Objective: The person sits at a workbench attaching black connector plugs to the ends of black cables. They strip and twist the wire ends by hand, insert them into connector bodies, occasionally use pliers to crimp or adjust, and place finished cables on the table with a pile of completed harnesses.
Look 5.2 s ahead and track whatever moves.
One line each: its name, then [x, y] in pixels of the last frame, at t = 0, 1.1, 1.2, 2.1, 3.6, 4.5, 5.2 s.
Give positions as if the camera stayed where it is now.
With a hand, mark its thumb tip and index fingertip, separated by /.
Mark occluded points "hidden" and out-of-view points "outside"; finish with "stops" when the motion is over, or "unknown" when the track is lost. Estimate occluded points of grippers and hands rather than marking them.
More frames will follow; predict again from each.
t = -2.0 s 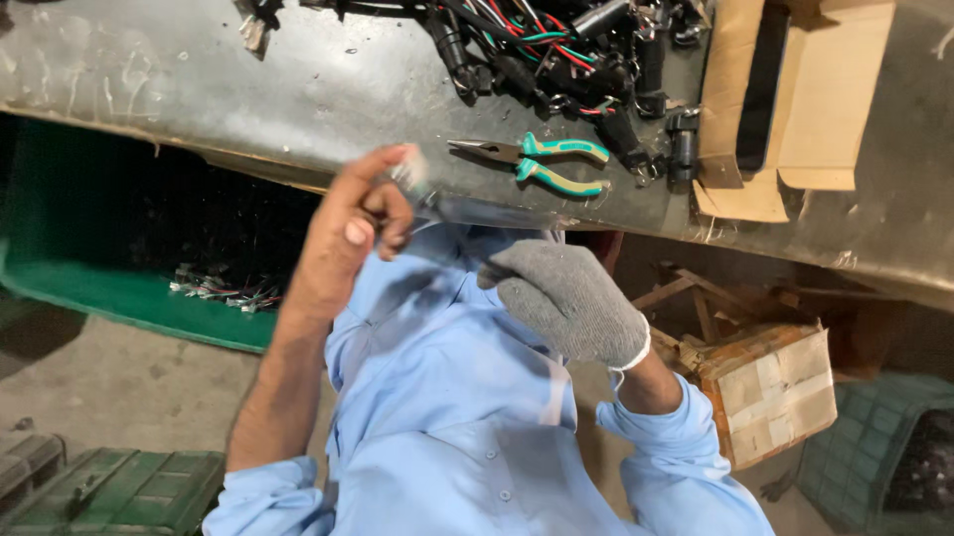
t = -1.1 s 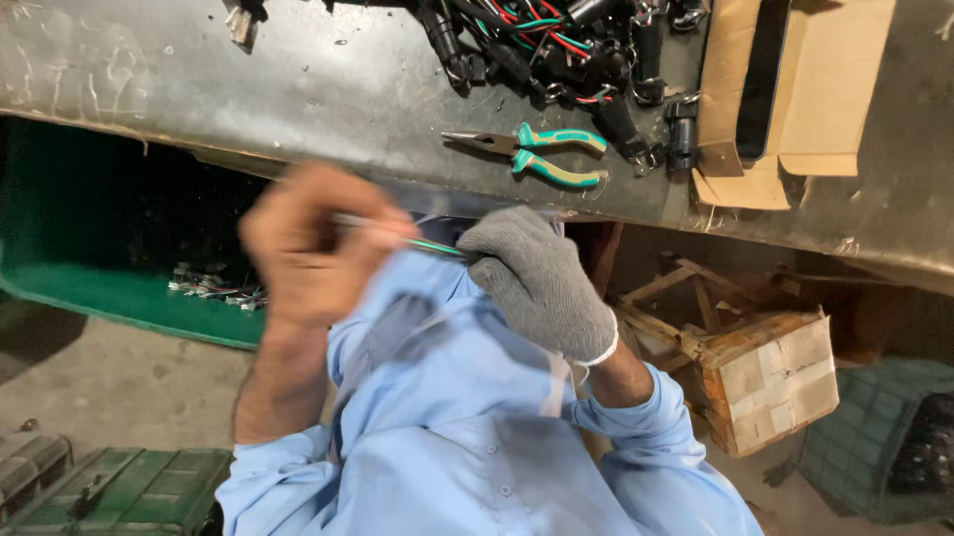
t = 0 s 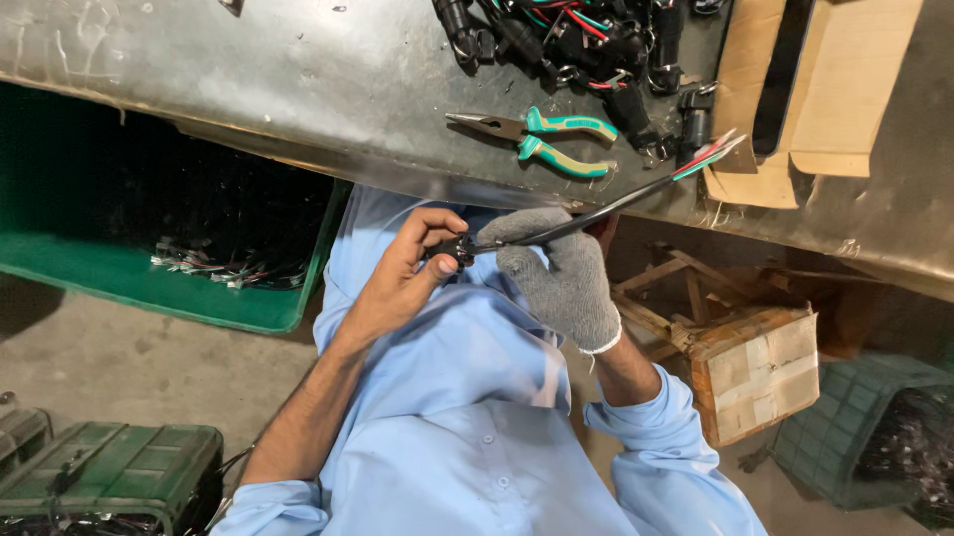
green and yellow needle-nose pliers: [531, 134] [531, 134] [531, 134] [544, 260] [486, 261] [472, 246] [490, 254]
black cable with plug and colored wires: [578, 223] [577, 226] [577, 227] [542, 165] [533, 159] [525, 163] [539, 165]
left hand: [458, 261]/[460, 231] [469, 271]/[470, 239] [468, 271]/[472, 241] [468, 255]/[433, 196] [451, 244]/[442, 209] [445, 231]/[427, 193] [465, 251]/[440, 213]
right hand: [502, 254]/[497, 232] [474, 269]/[496, 224] [473, 270]/[490, 237] [504, 233]/[533, 217] [465, 267]/[485, 249] [453, 254]/[468, 229] [472, 264]/[482, 236]

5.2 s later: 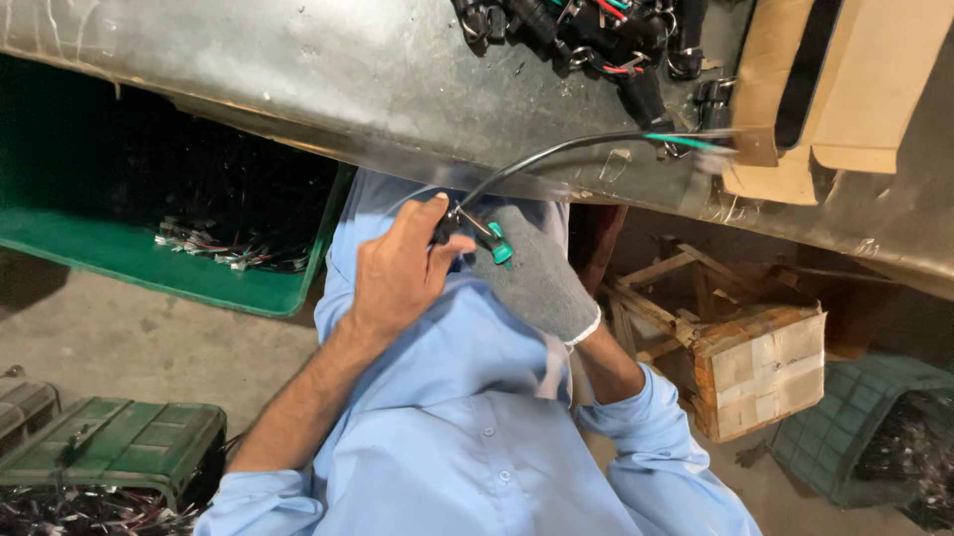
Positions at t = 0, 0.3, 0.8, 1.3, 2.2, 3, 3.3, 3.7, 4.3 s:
green and yellow needle-nose pliers: [495, 244] [485, 249] [545, 137] stops
black cable with plug and colored wires: hidden hidden hidden hidden [544, 240] [614, 183] [640, 200] [626, 180] [581, 163]
left hand: [469, 241]/[444, 200] [456, 236]/[433, 206] [255, 154]/[187, 132] outside [451, 205]/[406, 191] [487, 250]/[483, 223] [484, 258]/[485, 226] [500, 253]/[504, 227] [491, 248]/[496, 227]
right hand: [476, 254]/[487, 225] [454, 261]/[474, 230] [505, 156]/[547, 96] [654, 156]/[715, 118] [546, 261]/[545, 222] [525, 233]/[525, 214] [503, 250]/[524, 219] [512, 243]/[521, 227] [504, 235]/[513, 222]

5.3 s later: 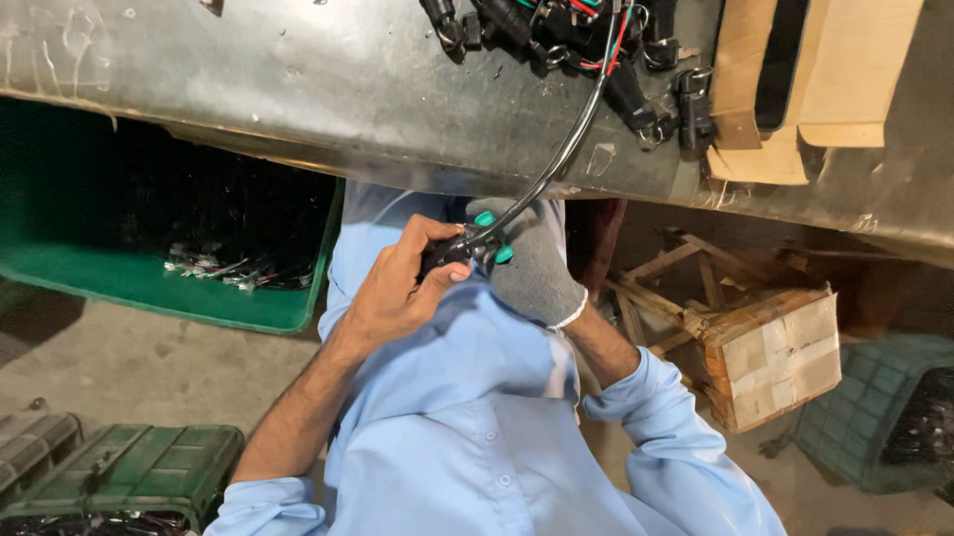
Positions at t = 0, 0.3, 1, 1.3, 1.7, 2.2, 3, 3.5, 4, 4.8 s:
green and yellow needle-nose pliers: [492, 238] [490, 238] [491, 242] [489, 253] [488, 251] [486, 251] [475, 240] [485, 242] [488, 243] [472, 245]
black cable with plug and colored wires: [563, 155] [561, 157] [530, 149] [524, 144] [522, 142] [519, 145] [515, 142] [533, 142] [532, 140] [493, 146]
left hand: [463, 268]/[452, 234] [465, 276]/[451, 239] [460, 253]/[438, 219] [462, 243]/[434, 207] [460, 241]/[433, 202] [459, 239]/[433, 197] [450, 225]/[426, 191] [439, 243]/[435, 215] [441, 241]/[433, 214] [424, 236]/[391, 210]
right hand: [486, 247]/[479, 210] [480, 249]/[476, 214] [470, 256]/[480, 230] [472, 269]/[486, 245] [469, 266]/[485, 240] [464, 262]/[485, 240] [457, 251]/[472, 229] [461, 254]/[467, 224] [451, 252]/[463, 223] [445, 264]/[452, 226]

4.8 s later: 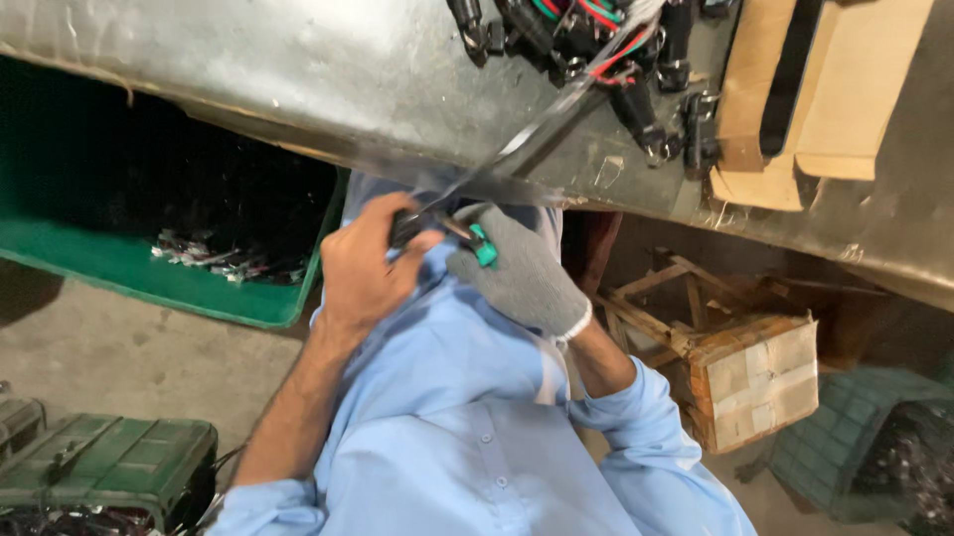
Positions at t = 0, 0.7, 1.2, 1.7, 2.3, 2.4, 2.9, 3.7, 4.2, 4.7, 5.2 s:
green and yellow needle-nose pliers: [479, 246] [538, 127] stops
black cable with plug and colored wires: hidden hidden hidden [626, 119] [611, 216] [614, 210] [459, 227] [622, 166] [627, 181] [624, 192] [630, 222]
right hand: [454, 261]/[463, 224] [507, 136]/[542, 89] [691, 173]/[730, 82] [577, 162]/[554, 162] [635, 228]/[573, 252] [636, 223]/[569, 249] [477, 251]/[472, 243] [661, 159]/[600, 215] [663, 171]/[605, 210] [598, 200]/[566, 215] [492, 258]/[506, 239]

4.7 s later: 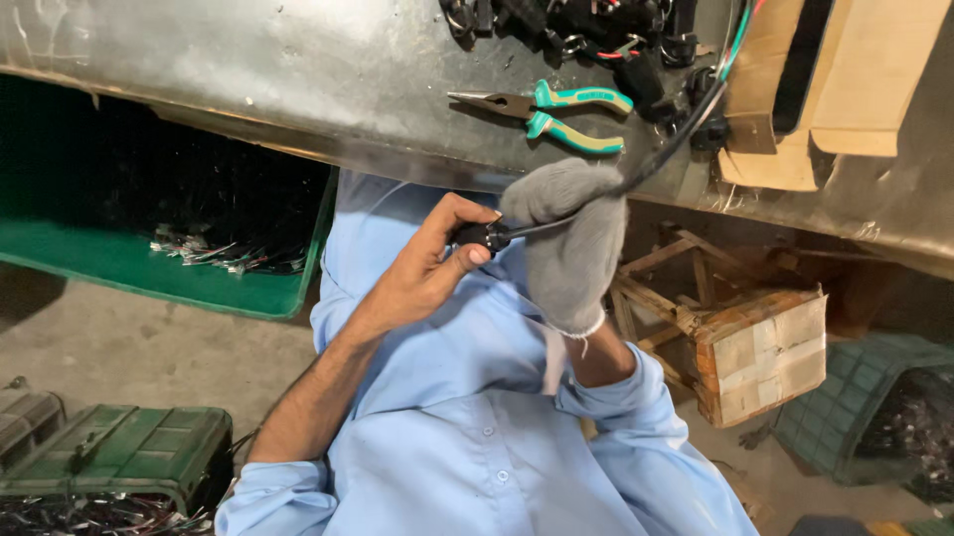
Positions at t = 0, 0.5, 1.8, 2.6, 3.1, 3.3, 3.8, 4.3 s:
green and yellow needle-nose pliers: [538, 109] [538, 109] [537, 154] [488, 240] [485, 247] [485, 254] [487, 254] [480, 244]
black cable with plug and colored wires: [626, 186] [633, 215] [544, 135] [546, 158] [521, 138] stops
left hand: [486, 254]/[488, 226] [486, 257]/[485, 227] [458, 257]/[434, 204] [449, 272]/[445, 239] [448, 252]/[423, 214] [451, 245]/[420, 207] [456, 243]/[426, 202] [443, 230]/[425, 191]
right hand: [598, 201]/[564, 214] [488, 258]/[502, 237] [520, 172]/[555, 128] [477, 250]/[474, 226] [461, 263]/[478, 234] [460, 264]/[477, 237] [460, 265]/[480, 239] [451, 252]/[471, 232]

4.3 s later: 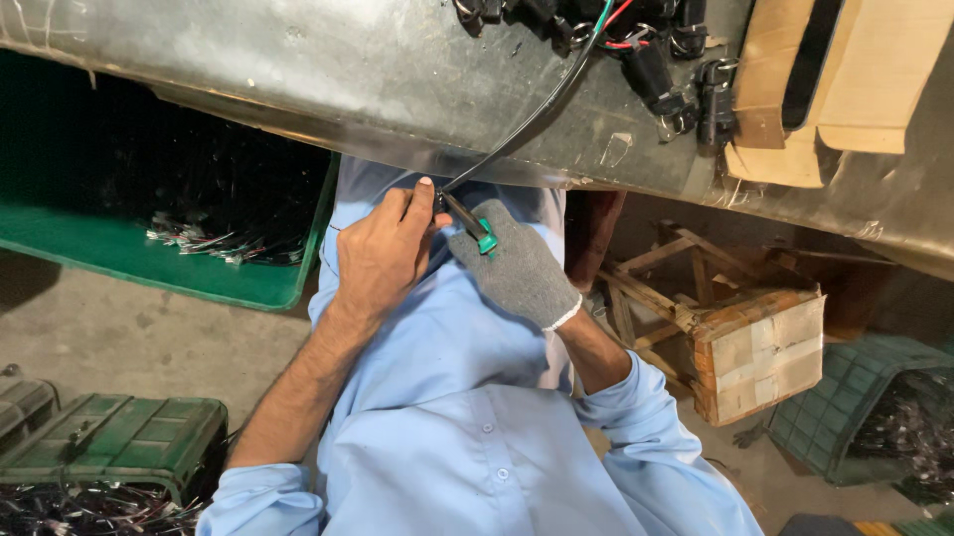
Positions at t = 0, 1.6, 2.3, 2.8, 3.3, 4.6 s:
green and yellow needle-nose pliers: [481, 235] [545, 156] [555, 115] stops
black cable with plug and colored wires: [525, 124] [123, 209] hidden hidden hidden hidden
black cable with plug and colored wires: hidden hidden hidden [488, 242] [481, 238] [627, 187]
left hand: [445, 219]/[428, 179] [292, 174]/[203, 151] outside [488, 271]/[462, 238] [375, 165]/[331, 163] [492, 240]/[500, 210]
right hand: [453, 243]/[473, 223] [501, 179]/[536, 124] [620, 106]/[727, 49] [526, 269]/[515, 236] [493, 261]/[481, 237] [498, 233]/[508, 213]

